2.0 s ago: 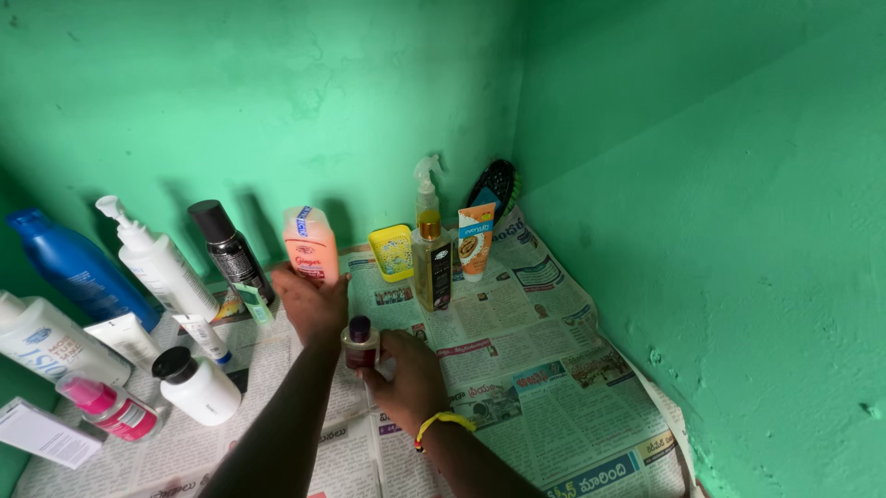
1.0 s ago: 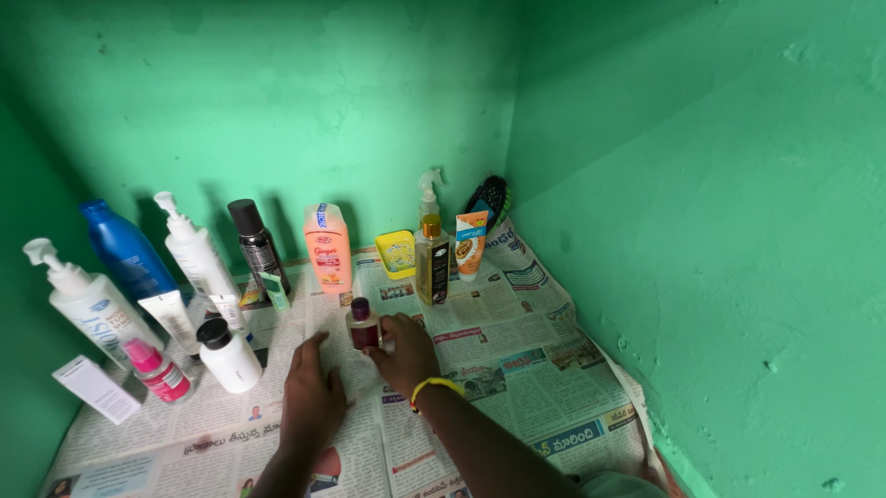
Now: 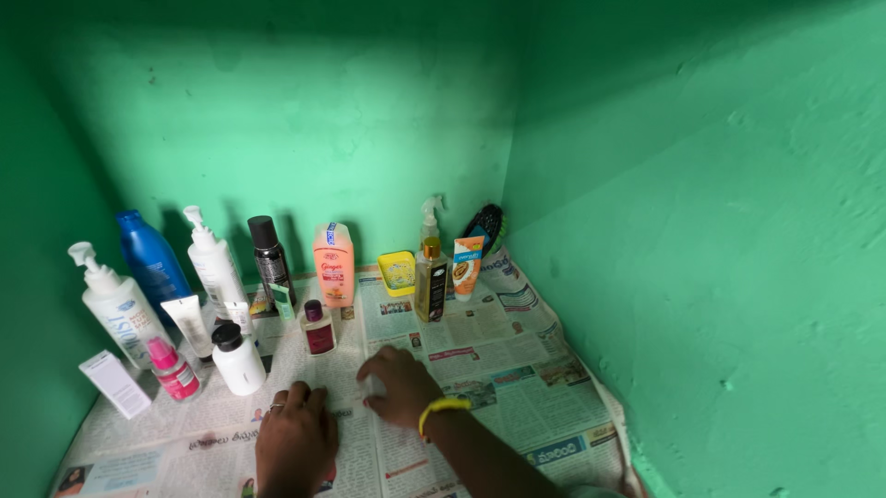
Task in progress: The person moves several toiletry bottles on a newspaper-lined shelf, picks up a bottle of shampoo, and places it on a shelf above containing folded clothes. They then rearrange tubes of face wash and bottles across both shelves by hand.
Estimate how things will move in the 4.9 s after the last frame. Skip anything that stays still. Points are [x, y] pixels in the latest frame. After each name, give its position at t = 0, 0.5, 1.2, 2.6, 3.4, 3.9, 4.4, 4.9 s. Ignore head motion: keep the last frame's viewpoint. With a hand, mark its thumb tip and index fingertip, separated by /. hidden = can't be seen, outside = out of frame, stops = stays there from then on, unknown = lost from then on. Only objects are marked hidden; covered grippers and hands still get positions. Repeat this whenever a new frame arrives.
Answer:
hair oil bottle with gold cap and black label: [431, 284] [431, 284] [429, 276] [360, 305] [361, 316] [370, 312] stops
left hand: [329, 414]/[323, 397] [327, 428]/[317, 411] [411, 299]/[393, 262] [372, 313]/[348, 287] [379, 356]/[348, 328] [387, 368]/[351, 341] [396, 368]/[360, 336] [397, 368]/[361, 336]
right hand: [371, 407]/[365, 383] [427, 350]/[431, 326] [416, 308]/[455, 269] [362, 333]/[376, 308] [456, 328]/[460, 305] [462, 299]/[504, 267] [438, 283]/[482, 257] [448, 276]/[465, 265]

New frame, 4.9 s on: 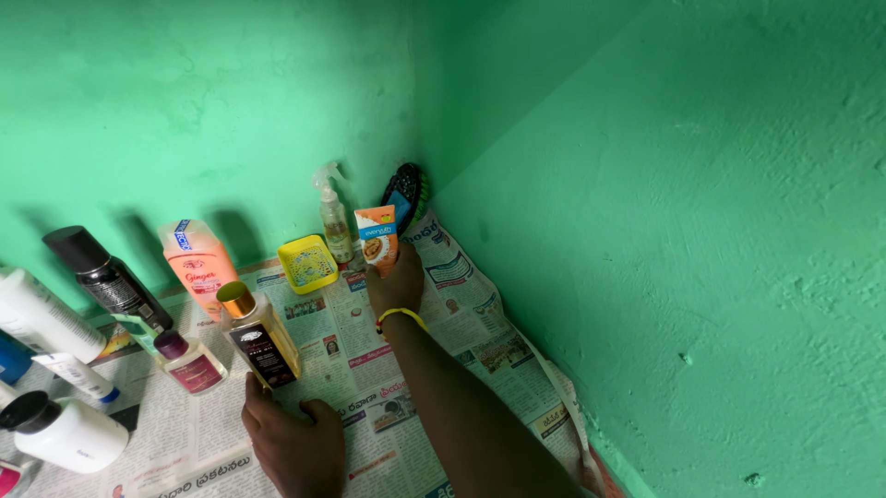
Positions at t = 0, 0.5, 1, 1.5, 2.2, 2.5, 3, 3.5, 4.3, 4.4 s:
hair oil bottle with gold cap and black label: [257, 336] [257, 336] [257, 336] [257, 336] [256, 350] [270, 345] [255, 364] [244, 385] stops
orange and blue face wash tube: [378, 241] [367, 265] [311, 299] [275, 295] [282, 309] stops
left hand: [304, 405]/[247, 374] [302, 407]/[242, 378] [302, 407]/[243, 375] [302, 407]/[246, 376] [288, 416]/[244, 377] [288, 416]/[260, 386] outside/[217, 456] outside/[194, 476] outside outside
right hand: [371, 268]/[390, 251] [376, 281]/[378, 271] [325, 317]/[329, 304] [296, 318]/[295, 304] [330, 351]/[320, 342] [277, 393]/[304, 348] [256, 403]/[297, 375] [285, 462]/[300, 421] outside outside

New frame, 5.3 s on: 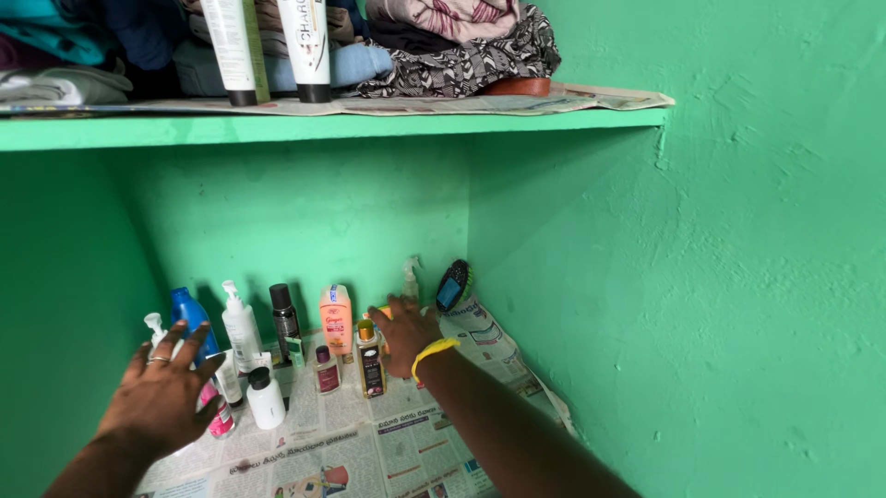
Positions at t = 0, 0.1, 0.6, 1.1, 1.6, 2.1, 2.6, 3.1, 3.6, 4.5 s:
left hand: [219, 402]/[218, 354] [229, 400]/[229, 351] [248, 441]/[250, 381] [242, 457]/[225, 396] [274, 478]/[257, 441] [280, 480]/[250, 435] [277, 485]/[245, 441] [266, 494]/[237, 445] [277, 481]/[246, 437] outside/[234, 460]
right hand: [386, 361]/[372, 310] [380, 367]/[367, 318] [379, 382]/[368, 334] [370, 378]/[360, 327] [290, 485]/[294, 434] [291, 491]/[297, 433] [345, 460]/[349, 413] [410, 420]/[418, 382] [466, 389]/[480, 357] [515, 440]/[523, 377]

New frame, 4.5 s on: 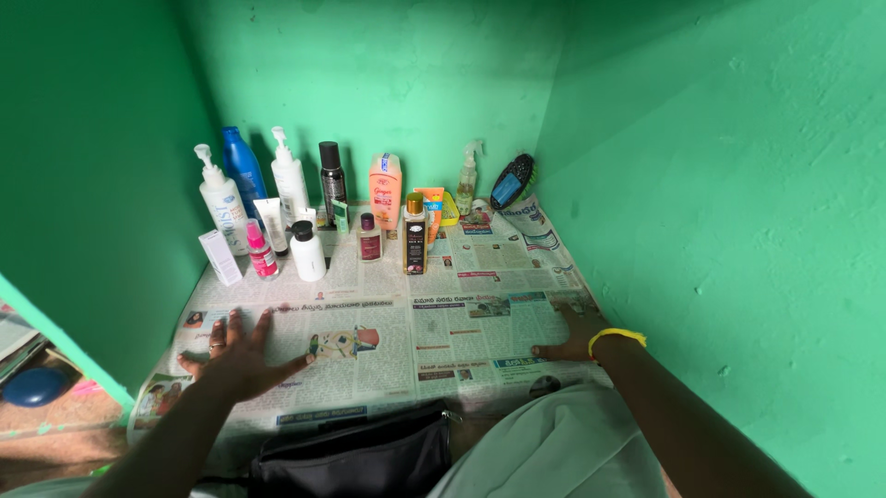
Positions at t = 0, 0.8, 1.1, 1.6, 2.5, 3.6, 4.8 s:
short white bottle with black cap: [307, 252] [307, 252] [307, 252] [307, 252] [321, 236] [320, 229] [309, 247]
left hand: [309, 361]/[266, 312] [341, 340]/[317, 293] [344, 313]/[321, 285] [343, 298]/[322, 282] [339, 257]/[301, 254] [338, 267]/[299, 262] [334, 331]/[296, 312]
right hand: [538, 357]/[559, 301] [455, 329]/[476, 298] [378, 328]/[395, 291] [352, 299]/[356, 269] [352, 294]/[358, 266] [350, 292]/[357, 266] [385, 334]/[378, 304]

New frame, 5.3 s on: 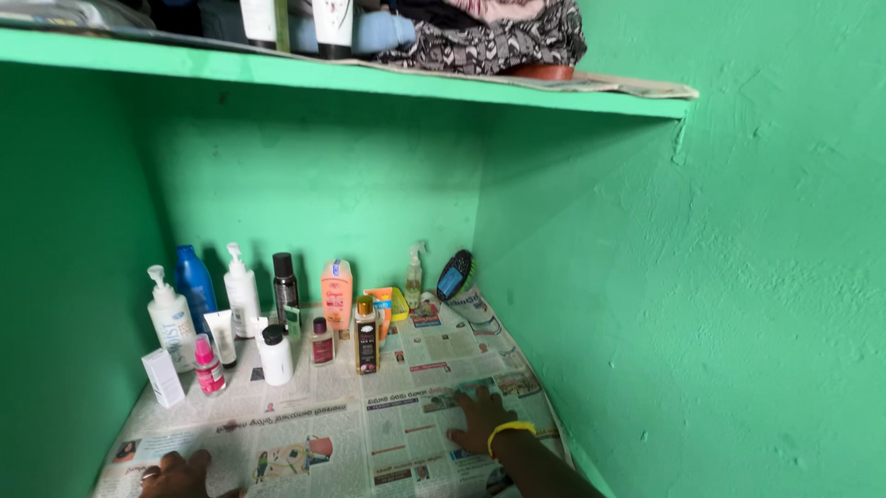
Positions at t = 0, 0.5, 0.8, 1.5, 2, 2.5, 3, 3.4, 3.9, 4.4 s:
left hand: [234, 485]/[199, 454] [293, 349]/[288, 341] [266, 241]/[265, 209] outside outside [253, 49]/[225, 72] [248, 47]/[228, 71] [264, 62]/[232, 58] [266, 111]/[240, 42] [255, 108]/[235, 44]
right hand: [450, 438]/[457, 397] [381, 377]/[376, 349] [331, 273]/[318, 231] outside [353, 25]/[365, 1] [363, 61]/[394, 70] [348, 54]/[376, 61] [326, 100]/[332, 45] [345, 121]/[337, 49] [350, 112]/[340, 56]

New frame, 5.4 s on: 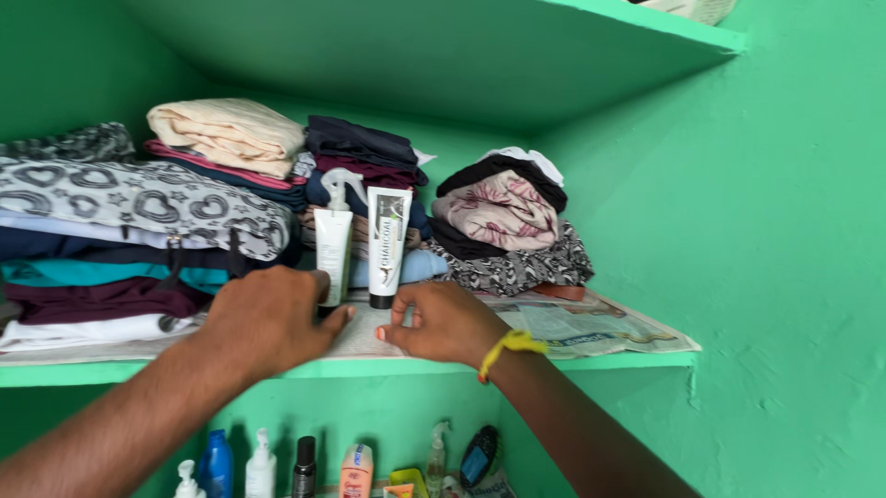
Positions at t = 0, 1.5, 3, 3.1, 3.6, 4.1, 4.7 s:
left hand: [349, 319]/[314, 309] [342, 288]/[320, 291] [349, 306]/[331, 287] [351, 305]/[331, 287] [352, 305]/[327, 275] [341, 309]/[310, 279] [333, 303]/[303, 288]
right hand: [381, 338]/[402, 328] [411, 234]/[425, 230] [376, 271]/[381, 259] [377, 274]/[384, 261] [381, 288]/[385, 267] [380, 292]/[383, 273] [375, 296]/[374, 277]

